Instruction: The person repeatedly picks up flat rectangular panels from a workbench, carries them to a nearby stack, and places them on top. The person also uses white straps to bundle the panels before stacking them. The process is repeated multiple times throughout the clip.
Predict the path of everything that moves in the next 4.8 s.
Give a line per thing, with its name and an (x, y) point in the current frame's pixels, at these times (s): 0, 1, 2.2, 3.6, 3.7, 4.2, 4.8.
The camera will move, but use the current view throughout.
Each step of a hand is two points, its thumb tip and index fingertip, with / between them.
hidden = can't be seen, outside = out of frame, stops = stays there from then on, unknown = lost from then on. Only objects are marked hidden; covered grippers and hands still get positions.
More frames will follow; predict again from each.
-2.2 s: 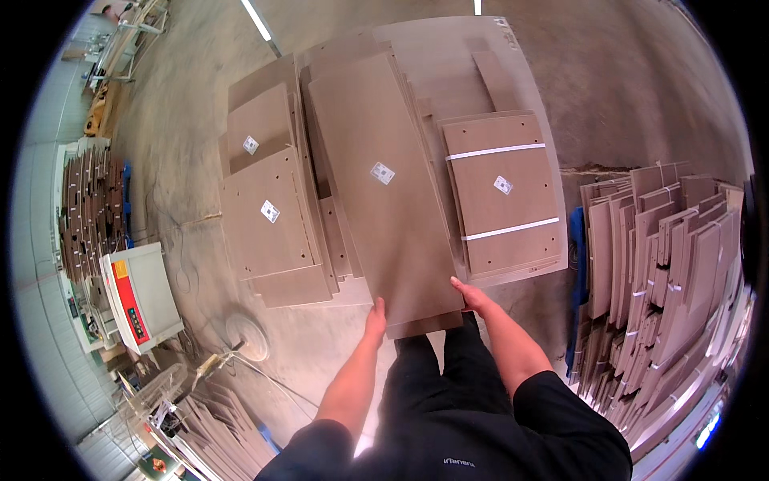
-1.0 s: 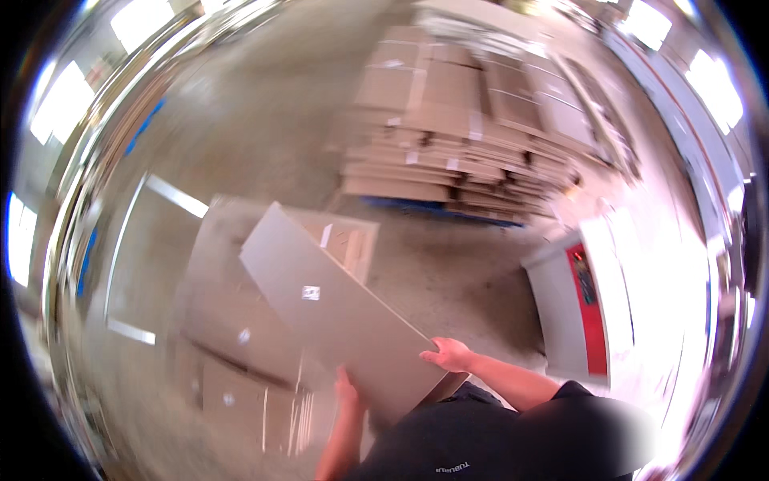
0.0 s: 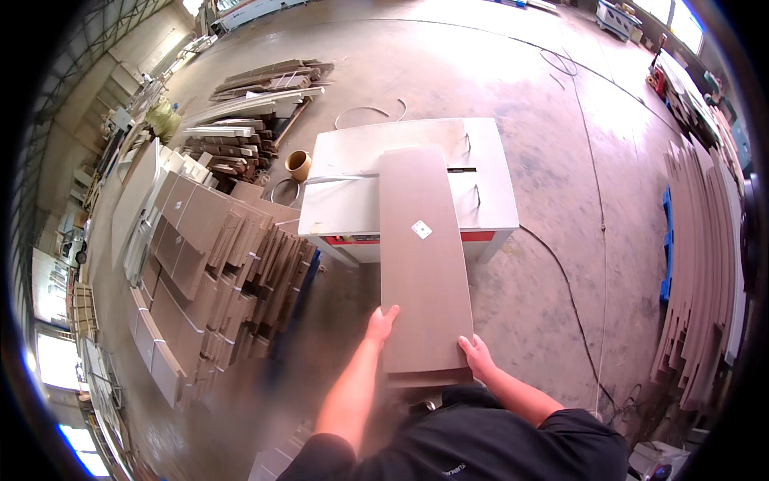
stack of long brown panels: (423, 253) (430, 223) hidden hidden hidden hidden hidden
long plain brown panel: hidden outside outside (287, 461) stops
left hand: (396, 309)/(393, 306) (429, 460)/(430, 456) outside (319, 462)/(323, 459) (322, 462)/(325, 459) outside outside
right hand: (462, 338)/(459, 336) (437, 282)/(441, 276) (336, 432)/(339, 424) (278, 431)/(282, 428) (281, 429)/(285, 426) (312, 436)/(317, 433) outside

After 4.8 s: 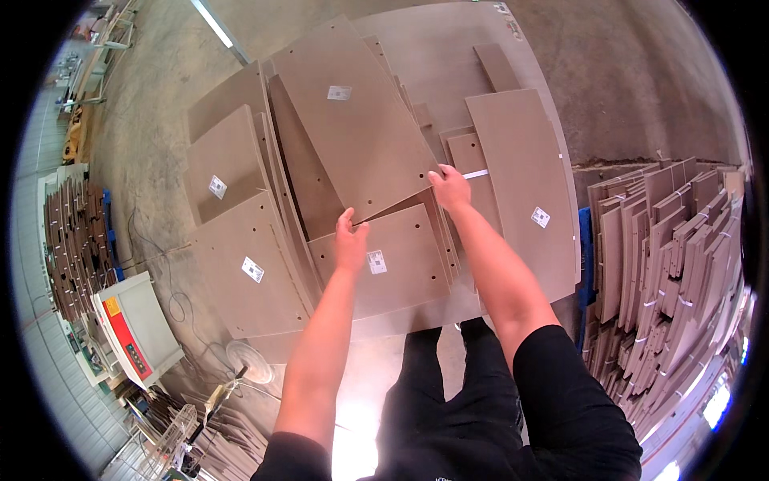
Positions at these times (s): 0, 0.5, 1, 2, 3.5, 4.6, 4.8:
long brown panel with corner holes: (352, 118) (446, 176) (528, 214) stops
small rectangular brown panel with holes: (380, 263) (380, 263) (380, 263) (438, 338) hidden (420, 315) (420, 315)
large brown panel with holes: (306, 174) (306, 174) (306, 174) (306, 174) (384, 208) (379, 195) (379, 195)
left hand: (365, 222)/(351, 209) (442, 279)/(436, 281) (487, 327)/(484, 316) (428, 372)/(431, 367) (405, 314)/(412, 312) (425, 363)/(427, 361) (384, 361)/(388, 360)
right hand: (430, 174)/(442, 167) (520, 270)/(518, 269) (562, 308)/(561, 303) (482, 345)/(489, 329) (496, 360)/(497, 353) (515, 340)/(516, 338) (465, 323)/(468, 323)

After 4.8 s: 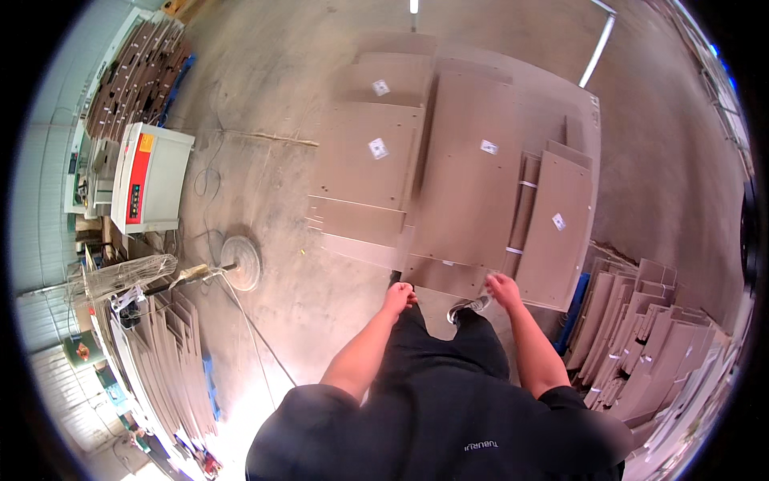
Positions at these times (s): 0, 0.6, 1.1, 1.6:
squarish brown panel with holes: (371, 154) (380, 162) (479, 236) (473, 193)
large wide brown panel: (382, 89) (383, 100) (380, 144) (385, 146)
left hand: (410, 285)/(412, 288) (329, 235)/(333, 239) (333, 227)/(339, 231) (348, 240)/(352, 238)
right hand: (489, 278)/(488, 283) (426, 192)/(428, 200) (501, 267)/(502, 279) (471, 230)/(476, 237)

